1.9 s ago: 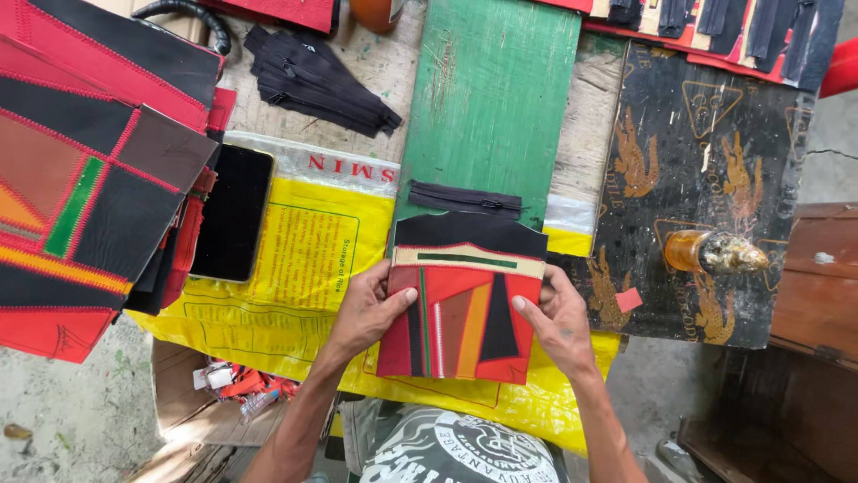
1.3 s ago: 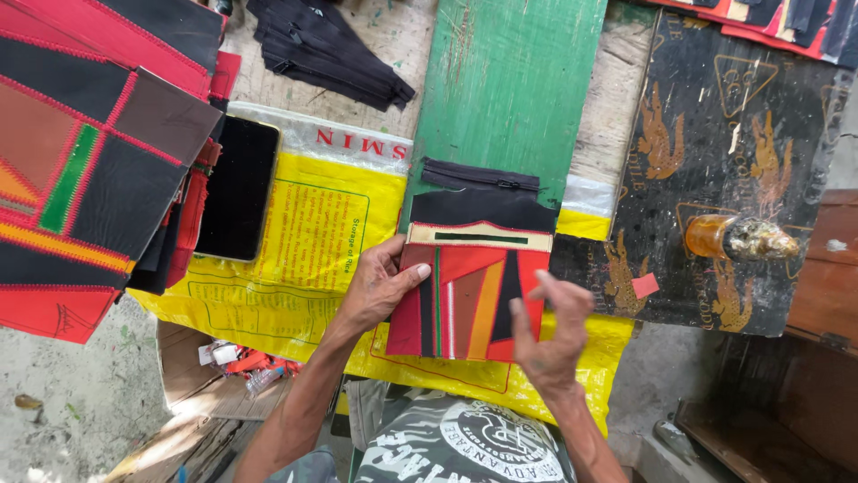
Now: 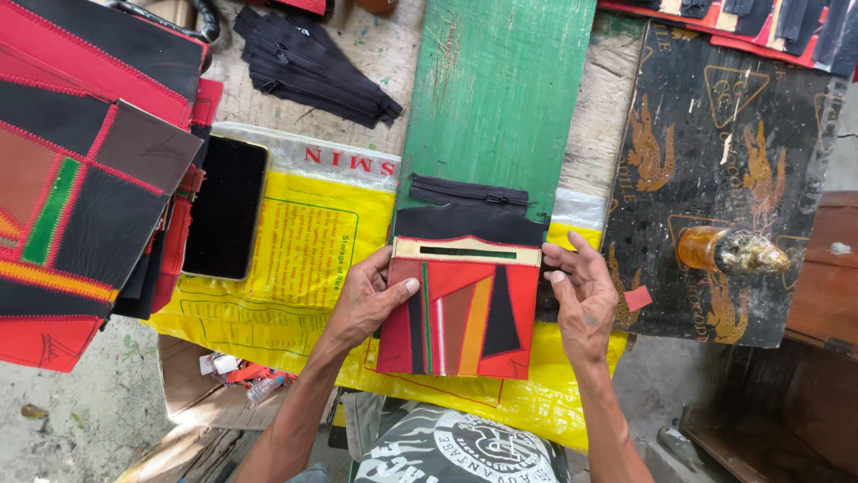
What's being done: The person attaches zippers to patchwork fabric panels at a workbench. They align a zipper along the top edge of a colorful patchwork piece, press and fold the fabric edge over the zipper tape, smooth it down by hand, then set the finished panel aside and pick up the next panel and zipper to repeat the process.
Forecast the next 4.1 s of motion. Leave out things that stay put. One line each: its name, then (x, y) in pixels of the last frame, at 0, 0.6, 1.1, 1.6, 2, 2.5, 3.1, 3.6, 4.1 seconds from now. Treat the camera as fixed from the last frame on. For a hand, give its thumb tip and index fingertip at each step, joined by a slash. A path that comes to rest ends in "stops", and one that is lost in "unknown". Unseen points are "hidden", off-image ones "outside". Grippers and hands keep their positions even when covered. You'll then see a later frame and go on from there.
red and black patchwork panel with zipper slot: (463, 293) (468, 304) (465, 297) (465, 297) (474, 296) (479, 291) (492, 267) (506, 196) (493, 195)
black zipper: (468, 195) (468, 195) (471, 187) (485, 191) stops
left hand: (417, 283)/(419, 250) (422, 289)/(431, 276) (423, 283)/(429, 272) (424, 279)/(429, 249) (435, 278)/(440, 248) (440, 268)/(441, 245) (454, 254)/(436, 250) (473, 174)/(469, 156) (462, 173)/(455, 162)
right hand: (554, 272)/(571, 235) (555, 225)/(572, 192) (527, 190)/(538, 150) (579, 202)/(586, 180) (570, 278)/(581, 248) (561, 275)/(584, 239) (560, 249)/(585, 209) (567, 168)/(595, 127) (552, 166)/(578, 130)

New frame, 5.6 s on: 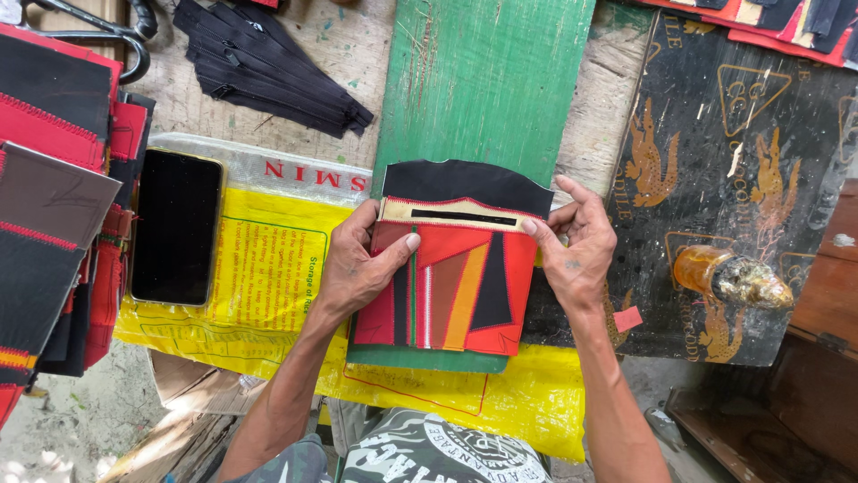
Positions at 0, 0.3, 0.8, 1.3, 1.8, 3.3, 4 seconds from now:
red and black patchwork panel with zipper slot: (453, 259) (453, 265) (455, 274) (455, 278) (454, 277) (452, 264) (452, 274)
left hand: (415, 238)/(406, 223) (420, 240)/(412, 222) (434, 228)/(419, 203) (446, 228)/(427, 211) (447, 222)/(428, 205) (445, 211)/(425, 194) (386, 222)/(407, 208)
right hand: (523, 219)/(560, 176) (525, 228)/(527, 219) (516, 232)/(524, 225) (516, 235)/(524, 229) (513, 238)/(521, 229) (512, 229)/(513, 216) (512, 237)/(500, 219)

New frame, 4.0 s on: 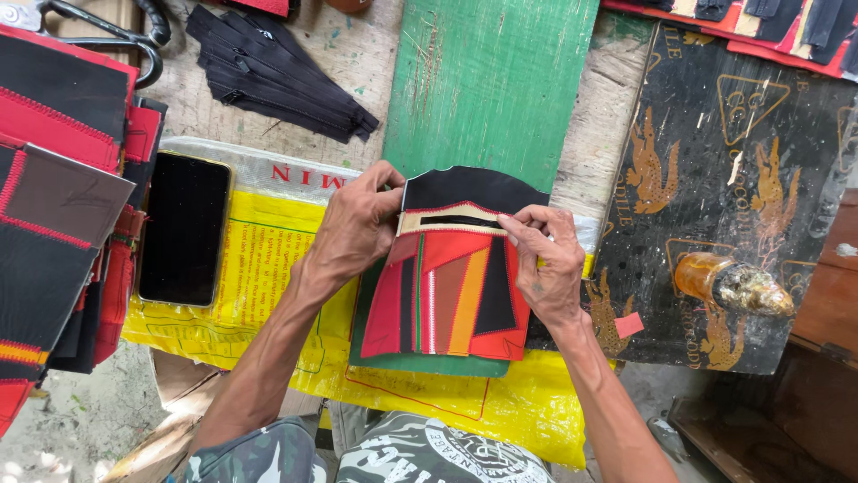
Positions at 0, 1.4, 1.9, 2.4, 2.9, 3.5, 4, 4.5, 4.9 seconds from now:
red and black patchwork panel with zipper slot: (456, 267) (441, 268) (436, 266) (432, 258) (426, 252) (414, 249) stops
left hand: (393, 216)/(413, 202) (368, 204)/(376, 171) (375, 201)/(371, 168) (378, 195)/(369, 159) (360, 198)/(362, 155) (350, 193)/(352, 151) stops
right hand: (514, 232)/(503, 214) (478, 234)/(477, 211) (474, 235)/(456, 212) (442, 222)/(445, 202) (443, 222)/(422, 204) (411, 211)/(399, 197) (399, 210)/(396, 197) (392, 212)/(388, 194) (388, 214)/(381, 195)

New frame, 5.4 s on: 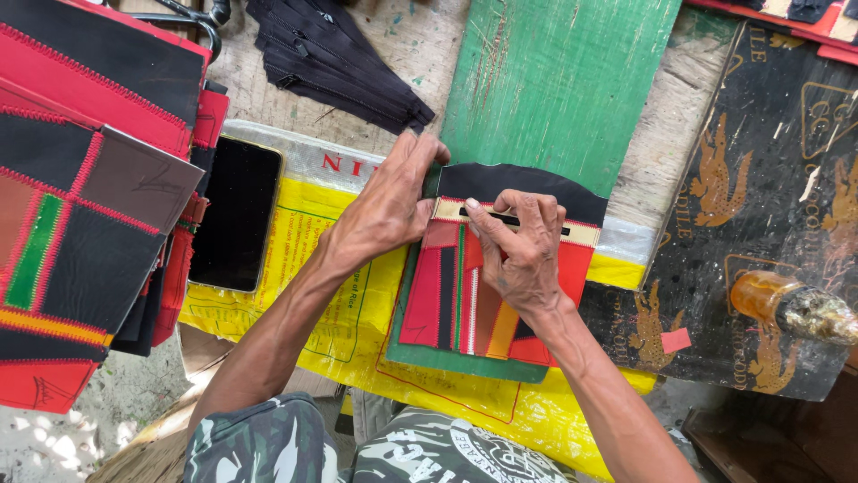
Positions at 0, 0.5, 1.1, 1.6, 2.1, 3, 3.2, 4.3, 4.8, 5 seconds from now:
red and black patchwork panel with zipper slot: (497, 267) (501, 267) (494, 264) (505, 288) (528, 300) (584, 326) (580, 331) (704, 309) (612, 194) (610, 177)
black zipper: (512, 220) (512, 220) (512, 220) (512, 220) (512, 220) (512, 220) (512, 220) (553, 221) (518, 199) (521, 201)
left hand: (428, 200)/(442, 157) (430, 201)/(445, 156) (450, 209)/(429, 198) (455, 227)/(462, 212) (486, 245)/(493, 239) (576, 269)/(592, 258) (522, 269)/(533, 258) (511, 331)/(561, 330) (587, 343)/(600, 293) (588, 331)/(596, 280)
right hand: (474, 226)/(468, 204) (467, 226)/(465, 204) (463, 222)/(457, 199) (484, 238)/(478, 219) (552, 257)/(551, 244) (660, 289)/(671, 272) (660, 292)/(697, 256) (797, 382)/(811, 386) (612, 329)/(614, 318) (608, 322)/(613, 304)

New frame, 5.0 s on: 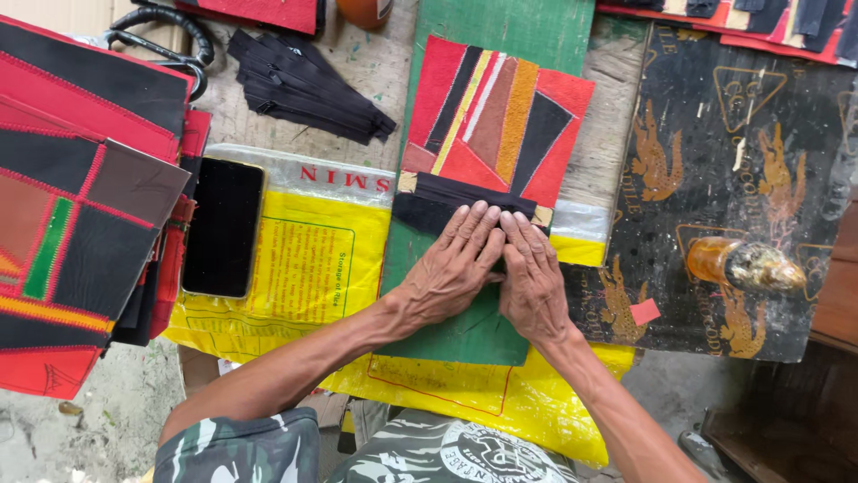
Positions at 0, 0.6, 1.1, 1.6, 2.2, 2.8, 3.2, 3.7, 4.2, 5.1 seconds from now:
red and black patchwork panel with zipper slot: (491, 141) (487, 151) (508, 144) (506, 145) (502, 139) (484, 134) (486, 138) (489, 131) (488, 143) (479, 155)
black zipper: (475, 197) (475, 198) (490, 206) (493, 209) (482, 209) (490, 204) (477, 198) (501, 211) (474, 195) (478, 194)
left hand: (495, 272)/(495, 227) (418, 241)/(409, 207) (500, 192)/(481, 145) (531, 194)/(516, 149) (504, 186)/(494, 138) (444, 168)/(429, 124) (425, 152)/(428, 119) (500, 177)/(502, 135) (415, 164)/(399, 124) (425, 243)/(418, 211)
right hand: (510, 262)/(506, 243) (516, 264)/(517, 249) (520, 186)/(544, 176) (532, 183)/(547, 174) (507, 187)/(543, 171) (509, 189)/(529, 172) (524, 190)/(535, 177) (514, 189)/(540, 168) (529, 201)/(542, 184) (519, 233)/(517, 219)

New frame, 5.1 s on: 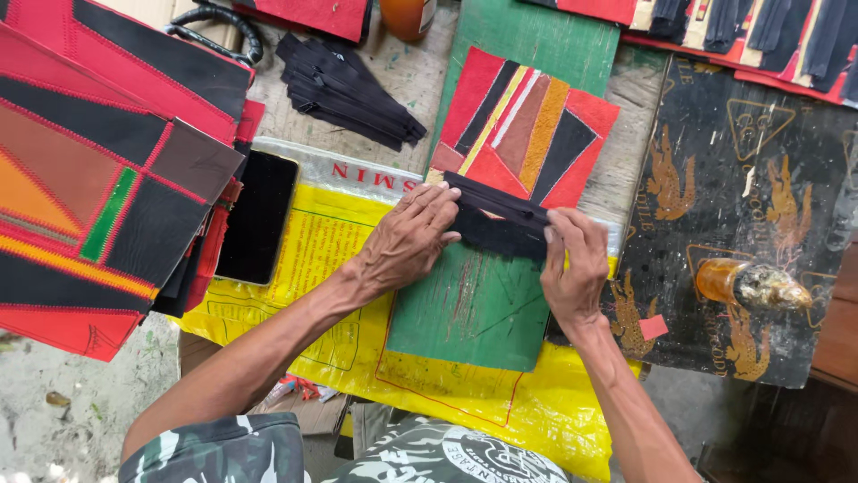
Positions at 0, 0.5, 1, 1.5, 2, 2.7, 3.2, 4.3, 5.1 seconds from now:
red and black patchwork panel with zipper slot: (515, 157) (514, 154) (522, 160) (529, 181) (565, 245) (482, 299) (478, 316) (58, 134) (199, 28)
black zipper: (496, 204) (497, 203) (507, 209) (510, 227) (527, 282) (495, 250) (491, 267) outside hidden
left hand: (457, 235)/(453, 205) (462, 227)/(448, 188) (482, 238)/(456, 187) (480, 247)/(457, 185) (467, 335)/(466, 244) (443, 254)/(445, 223) (464, 257)/(451, 224) (24, 195)/outside outside
right hand: (546, 233)/(546, 219) (543, 224)/(558, 201) (584, 223)/(588, 203) (592, 230)/(596, 196) (628, 279)/(601, 273) (560, 257)/(557, 231) (521, 269)/(554, 225) (601, 221)/(594, 208) outside

